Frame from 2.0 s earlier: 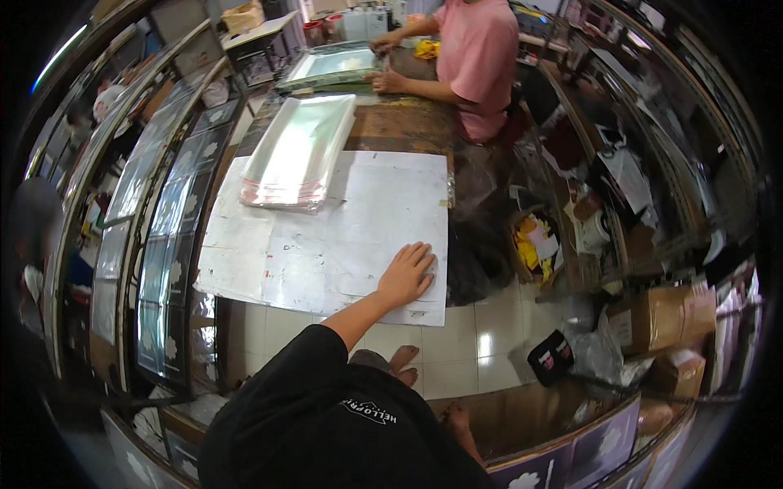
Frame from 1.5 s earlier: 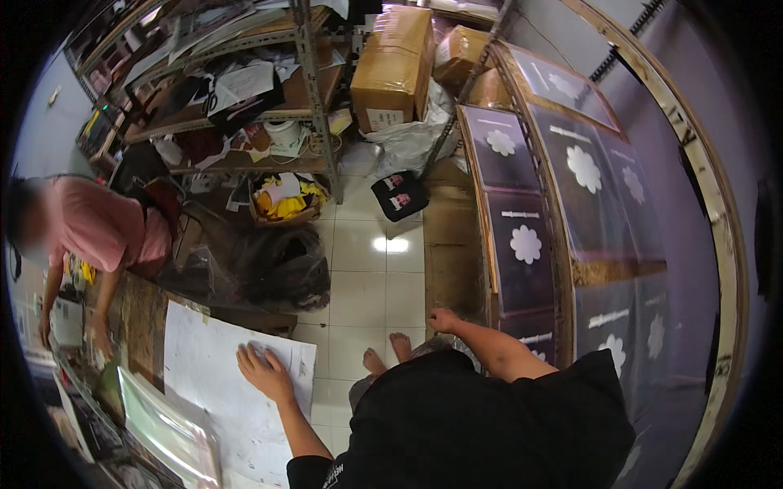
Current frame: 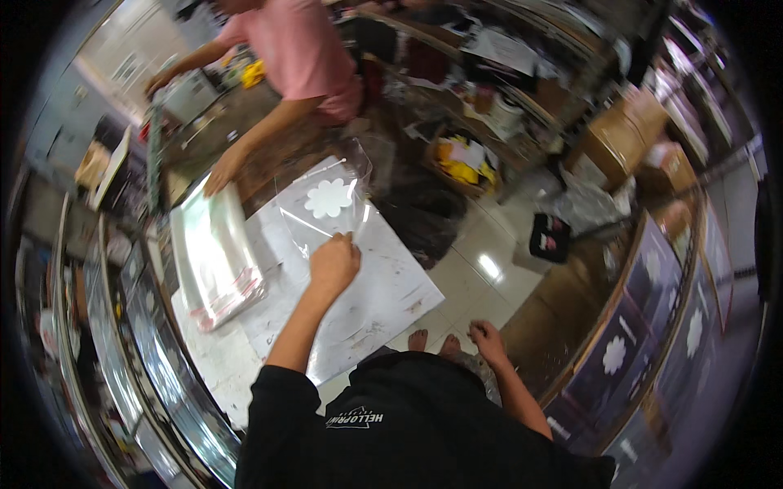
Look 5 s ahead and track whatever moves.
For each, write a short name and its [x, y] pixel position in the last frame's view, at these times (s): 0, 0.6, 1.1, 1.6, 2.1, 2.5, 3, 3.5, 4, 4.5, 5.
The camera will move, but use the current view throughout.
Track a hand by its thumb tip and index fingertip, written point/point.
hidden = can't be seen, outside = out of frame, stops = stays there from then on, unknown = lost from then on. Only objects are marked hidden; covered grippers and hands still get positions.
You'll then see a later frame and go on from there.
clear plastic bag with white flower print: [328, 199] [534, 254] [572, 307] [635, 381] [634, 397] [635, 397] [637, 393] [636, 394] [641, 379] hidden hidden
left hand: [353, 249]/[348, 243] [550, 298]/[547, 259] [503, 344]/[508, 327] [420, 382]/[421, 373] [406, 381]/[405, 373] [401, 379]/[400, 370] [398, 379]/[398, 371] [402, 376]/[404, 369] [424, 374]/[423, 366] [444, 348]/[443, 332] [345, 298]/[331, 282]
right hand: [472, 330]/[472, 323] [520, 320]/[525, 308] [610, 333]/[625, 310] [606, 432]/[616, 439] [597, 444]/[601, 452] [595, 446]/[603, 447] [601, 434]/[606, 446] [600, 441]/[602, 452] [610, 361]/[626, 362] [611, 340]/[624, 340] [521, 289]/[522, 279]

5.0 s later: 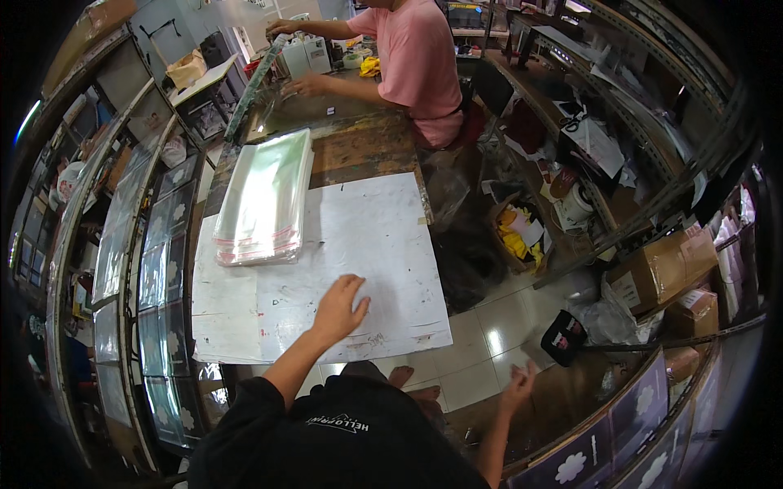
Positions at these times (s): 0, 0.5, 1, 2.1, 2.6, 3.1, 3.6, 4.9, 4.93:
clear plastic bag with white flower print: hidden [298, 152] [421, 225] [591, 407] [573, 464] [568, 467] [562, 470] [571, 467] [571, 467]
left hand: [366, 300]/[361, 280] [303, 205]/[282, 170] [416, 283]/[419, 272] [434, 335]/[445, 324] [434, 333]/[442, 327] [436, 333]/[443, 327] [435, 332]/[444, 326] [349, 303]/[349, 284] [353, 301]/[353, 282]
right hand: [520, 371]/[525, 363] [487, 384]/[489, 375] [441, 371]/[456, 343] [580, 460]/[597, 454] outside outside outside [431, 403]/[438, 396] [427, 406]/[434, 400]

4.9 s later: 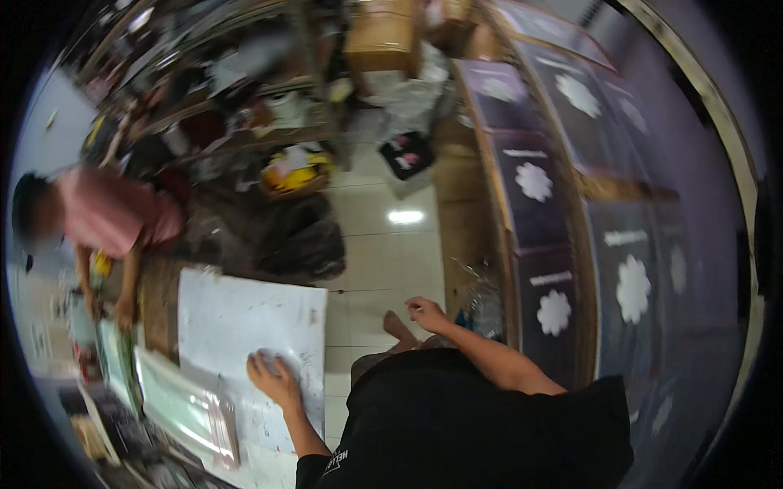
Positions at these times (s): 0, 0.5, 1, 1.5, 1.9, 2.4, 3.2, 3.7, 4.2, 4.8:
clear plastic bag with white flower print: hidden hidden hidden [135, 375] [185, 358] [358, 310] [555, 279] [615, 306] stops
left hand: [276, 359]/[259, 352] [279, 343]/[260, 337] [270, 352]/[262, 344] [179, 397]/[155, 398] [218, 384]/[212, 379] [380, 382]/[367, 357] [315, 391]/[304, 374] [323, 389]/[300, 374] stops
right hand: [414, 313]/[411, 304] [447, 347]/[448, 341] [448, 335]/[448, 330] [439, 354]/[439, 351] [395, 377]/[392, 365] [375, 377]/[378, 351] [600, 334]/[610, 315] [620, 362]/[632, 354] [623, 357]/[635, 351] [623, 355]/[633, 350]

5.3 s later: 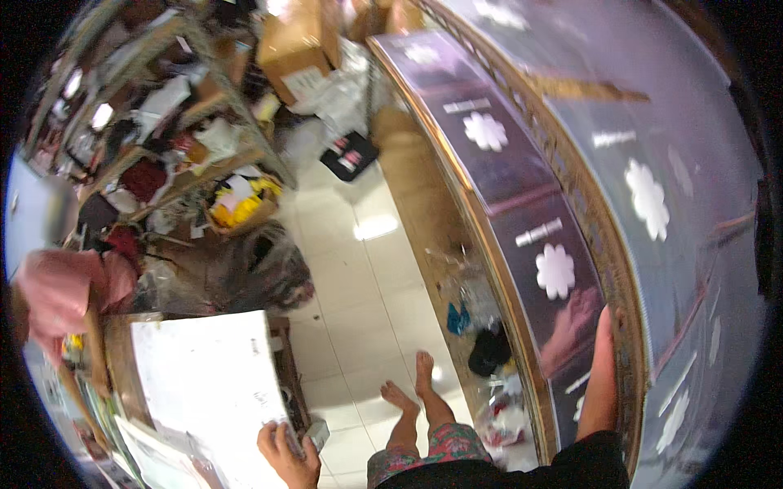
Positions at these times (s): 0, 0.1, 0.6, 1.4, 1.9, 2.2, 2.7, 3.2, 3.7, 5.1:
clear plastic bag with white flower print: hidden hidden hidden [96, 456] [116, 452] [129, 449] [186, 429] [327, 445] [446, 389] [551, 260]
left hand: [305, 438]/[281, 423] [308, 440]/[285, 425] [300, 451]/[287, 442] [299, 462]/[286, 455] [228, 485]/[206, 484] [173, 474]/[153, 473] [261, 441]/[241, 423] [402, 439]/[409, 412] [483, 462]/[476, 423] [371, 484]/[353, 466]
right hand: [618, 294]/[625, 284] [590, 290]/[595, 278] [378, 375]/[370, 364] [422, 365]/[420, 354] [435, 366]/[433, 354] [434, 368]/[430, 357] [345, 453]/[324, 421] [411, 447]/[403, 415] [496, 357]/[487, 330] [578, 305]/[576, 295]

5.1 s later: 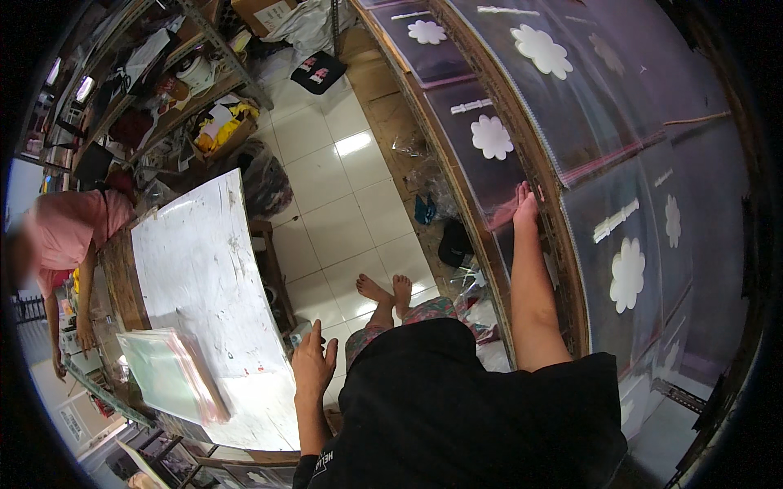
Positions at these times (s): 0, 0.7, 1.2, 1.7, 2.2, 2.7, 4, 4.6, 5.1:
clear plastic bag with white flower print: hidden hidden hidden hidden [109, 369] [109, 369] [156, 312] [286, 294] [402, 298]
left hand: [334, 341]/[317, 321] [349, 347]/[332, 331] [332, 357]/[315, 352] [293, 384]/[275, 377] [273, 370]/[254, 362] [279, 367]/[260, 361] [191, 374]/[186, 369] [337, 362]/[335, 337] [415, 380]/[415, 352]
right hand: [528, 186]/[526, 179] [522, 185]/[527, 176] [379, 195]/[376, 188] [432, 264]/[430, 256] [436, 313]/[440, 303] [423, 308]/[425, 300] [422, 297]/[421, 288] [366, 343]/[370, 311] [464, 294]/[458, 276]

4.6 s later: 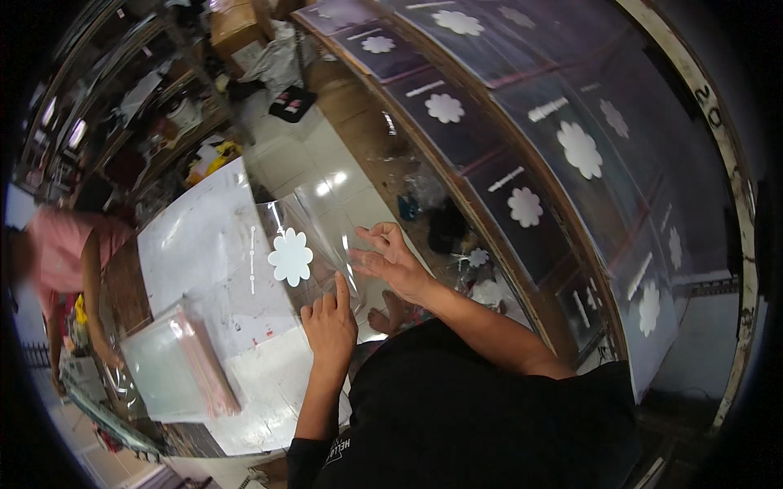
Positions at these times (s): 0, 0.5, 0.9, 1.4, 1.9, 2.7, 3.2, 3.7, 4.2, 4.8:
clear plastic bag with white flower print: [290, 257] [396, 234] [508, 178] [568, 176] [566, 173] hidden hidden hidden hidden hidden
clear plastic bag with white flower print: hidden hidden hidden hidden hidden hidden hidden [112, 413] [119, 392] [129, 368]
left hand: [344, 305]/[339, 273] [426, 317]/[419, 280] [421, 360]/[411, 341] [420, 383]/[414, 375] [418, 385]/[414, 378] [427, 358]/[418, 346] [331, 367]/[307, 356] [307, 375]/[281, 367] [272, 386]/[254, 382] [170, 381]/[142, 377]
right hand: [367, 256]/[368, 232] [451, 220]/[441, 205] [576, 210]/[577, 195] [615, 232]/[620, 223] [616, 221]/[622, 211] [547, 220]/[550, 205] [405, 313]/[397, 306] [397, 294]/[395, 277] [395, 313]/[392, 300] [408, 313]/[406, 301]

